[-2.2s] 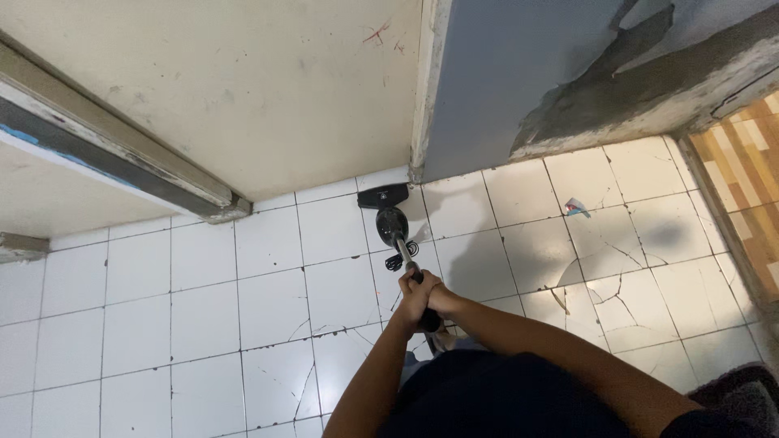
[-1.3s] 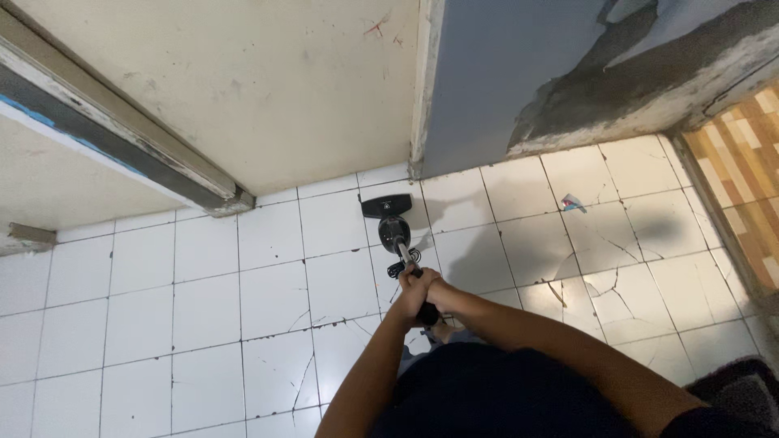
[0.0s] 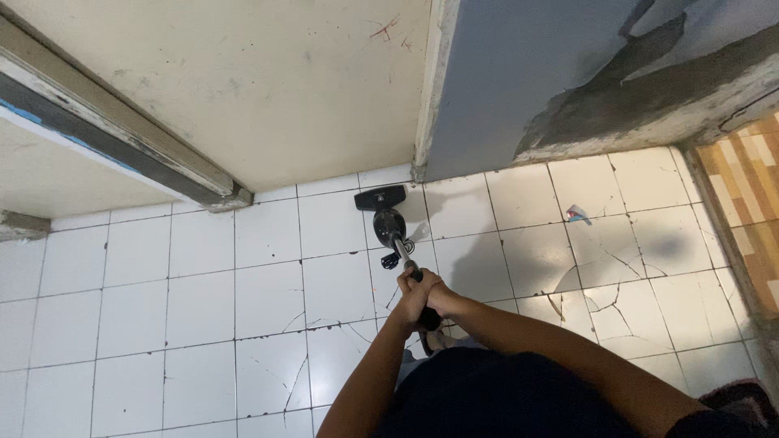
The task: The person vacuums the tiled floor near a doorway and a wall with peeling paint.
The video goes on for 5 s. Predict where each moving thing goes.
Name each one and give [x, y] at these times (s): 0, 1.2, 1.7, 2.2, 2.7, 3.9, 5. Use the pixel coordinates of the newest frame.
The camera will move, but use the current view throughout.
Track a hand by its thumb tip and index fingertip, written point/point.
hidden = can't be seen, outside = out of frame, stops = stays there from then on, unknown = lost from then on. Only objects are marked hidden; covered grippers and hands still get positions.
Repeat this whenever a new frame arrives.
black stick vacuum cleaner: [391, 229] [402, 253] [397, 252] [390, 222] [381, 203] [396, 269] [385, 226]
left hand: [435, 274]/[411, 275] [445, 298]/[432, 297] [435, 296]/[410, 292] [427, 275]/[405, 272] [420, 255]/[403, 259] [439, 315]/[426, 309] [425, 271]/[408, 272]
right hand: [407, 279]/[413, 285] [411, 293]/[415, 302] [407, 294]/[411, 303] [402, 279]/[406, 289] [400, 265]/[405, 274] [410, 308]/[409, 308] [399, 276]/[404, 278]

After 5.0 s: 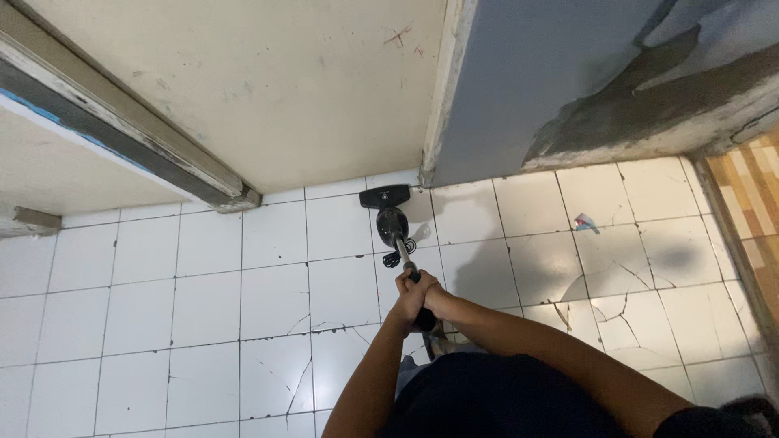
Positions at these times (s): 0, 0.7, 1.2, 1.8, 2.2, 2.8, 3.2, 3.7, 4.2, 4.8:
black stick vacuum cleaner: [393, 227] [391, 255] [381, 281] [381, 248] [376, 222] [376, 240] [372, 264] [371, 265] [369, 238] [366, 212]
left hand: [432, 275]/[414, 275] [424, 302]/[400, 293] [408, 339]/[385, 324] [415, 301]/[407, 304] [408, 278]/[385, 275] [407, 294]/[385, 288] [401, 320]/[382, 311] [393, 328]/[374, 316] [394, 292]/[387, 294] [393, 268]/[373, 268]
right hand: [404, 279]/[408, 280] [398, 289]/[390, 289] [385, 314]/[376, 303] [391, 303]/[389, 301] [386, 280]/[388, 290] [386, 295]/[384, 298] [383, 309]/[373, 300] [378, 314]/[377, 309] [369, 293]/[376, 288] [373, 273]/[380, 272]

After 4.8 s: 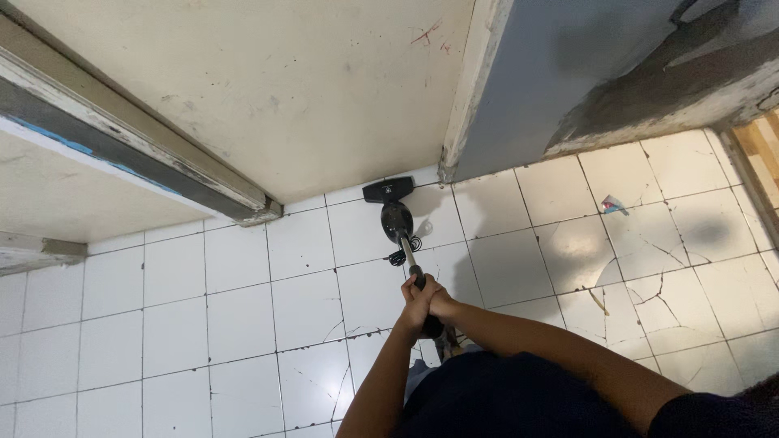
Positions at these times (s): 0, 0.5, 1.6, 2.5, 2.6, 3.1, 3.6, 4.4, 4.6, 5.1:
black stick vacuum cleaner: [398, 223] [400, 219] [380, 279] [376, 234] [375, 228] [373, 241] [360, 281] [357, 242] [354, 231] [355, 214]
left hand: [436, 277]/[412, 278] [436, 279]/[417, 278] [407, 349]/[393, 340] [410, 275]/[403, 279] [409, 270]/[393, 272] [407, 284]/[396, 284] [387, 322]/[372, 314] [390, 291]/[371, 289] [390, 280]/[370, 278] [396, 266]/[374, 266]
right hand: [410, 283]/[416, 280] [413, 282]/[415, 277] [380, 329]/[390, 314] [385, 277]/[393, 285] [386, 274]/[393, 281] [386, 285]/[389, 291] [372, 308]/[377, 314] [371, 292]/[385, 296] [370, 283]/[382, 285] [374, 270]/[383, 273]

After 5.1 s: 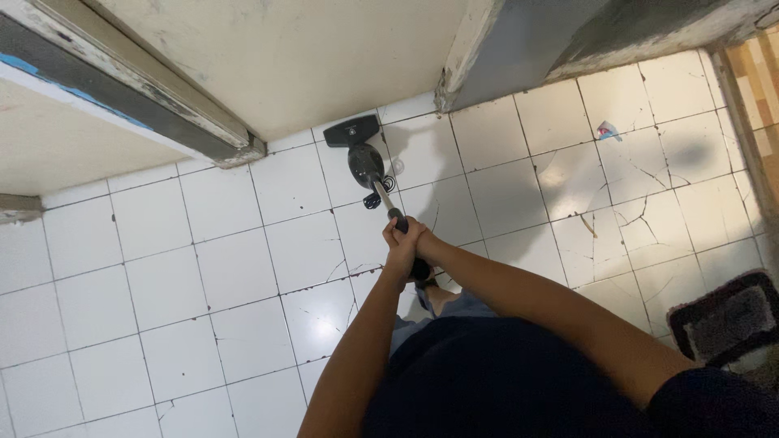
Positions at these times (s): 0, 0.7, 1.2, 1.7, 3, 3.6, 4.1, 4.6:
black stick vacuum cleaner: [366, 167] [371, 222] [370, 238] [369, 198] [370, 225] [370, 258] [365, 221] [357, 185]
left hand: [422, 225]/[390, 225] [417, 265]/[399, 263] [420, 276]/[394, 265] [411, 256]/[381, 250] [418, 276]/[403, 271] [413, 308]/[386, 290] [407, 276]/[389, 272] [403, 235]/[376, 235]
right hand: [389, 228]/[396, 230] [379, 257]/[382, 262] [377, 262]/[383, 264] [380, 250]/[393, 250] [384, 264]/[385, 269] [375, 283]/[376, 288] [379, 266]/[387, 270] [377, 243]/[388, 242]

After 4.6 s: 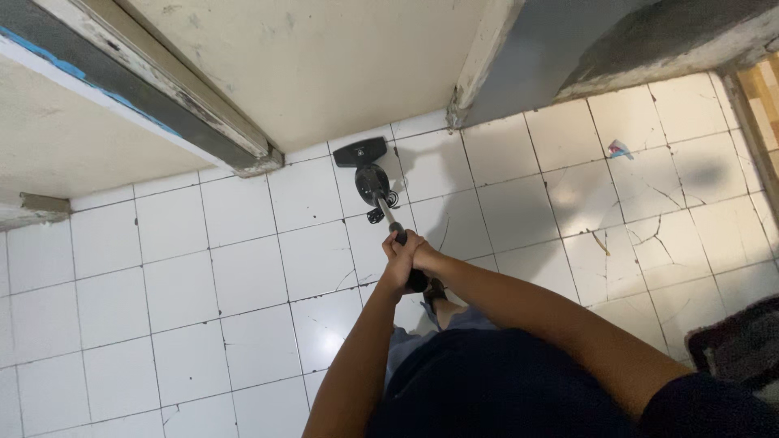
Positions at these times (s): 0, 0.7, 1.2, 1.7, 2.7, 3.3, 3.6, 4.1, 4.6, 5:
black stick vacuum cleaner: [374, 186] [384, 212] [377, 268] [377, 248] [386, 219] [394, 270] [393, 258] [384, 219] [379, 195] [381, 218]
left hand: [418, 232]/[390, 234] [434, 260]/[426, 268] [417, 296]/[387, 283] [419, 279]/[390, 266] [436, 274]/[414, 269] [447, 327]/[425, 314] [443, 319]/[427, 312] [426, 279]/[403, 275] [424, 258]/[393, 251] [425, 279]/[397, 273]
right hand: [390, 243]/[401, 243] [396, 255]/[399, 262] [381, 280]/[381, 285] [378, 272]/[382, 278] [405, 271]/[413, 281] [406, 300]/[414, 306] [405, 300]/[413, 299] [398, 275]/[404, 271] [391, 255]/[403, 258] [396, 274]/[406, 274]

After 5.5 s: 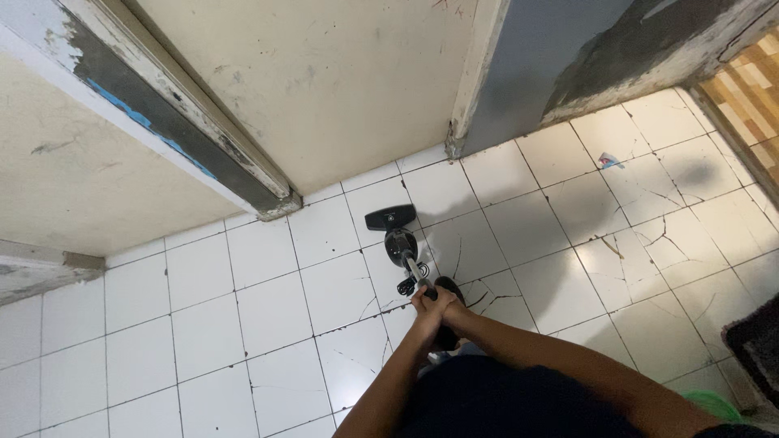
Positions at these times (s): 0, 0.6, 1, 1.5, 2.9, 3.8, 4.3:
black stick vacuum cleaner: [402, 248] [396, 222] [395, 199] [398, 197] [408, 206] [418, 200] [421, 235]
left hand: [450, 294]/[420, 289] [442, 262]/[414, 263] [444, 235]/[417, 245] [452, 230]/[425, 239] [454, 249]/[450, 264] [466, 242]/[461, 257] [471, 280]/[445, 278]
right hand: [416, 292]/[430, 293] [413, 271]/[422, 277] [415, 250]/[424, 255] [424, 245]/[428, 250] [421, 255]/[432, 262] [434, 251]/[440, 255] [439, 281]/[442, 286]

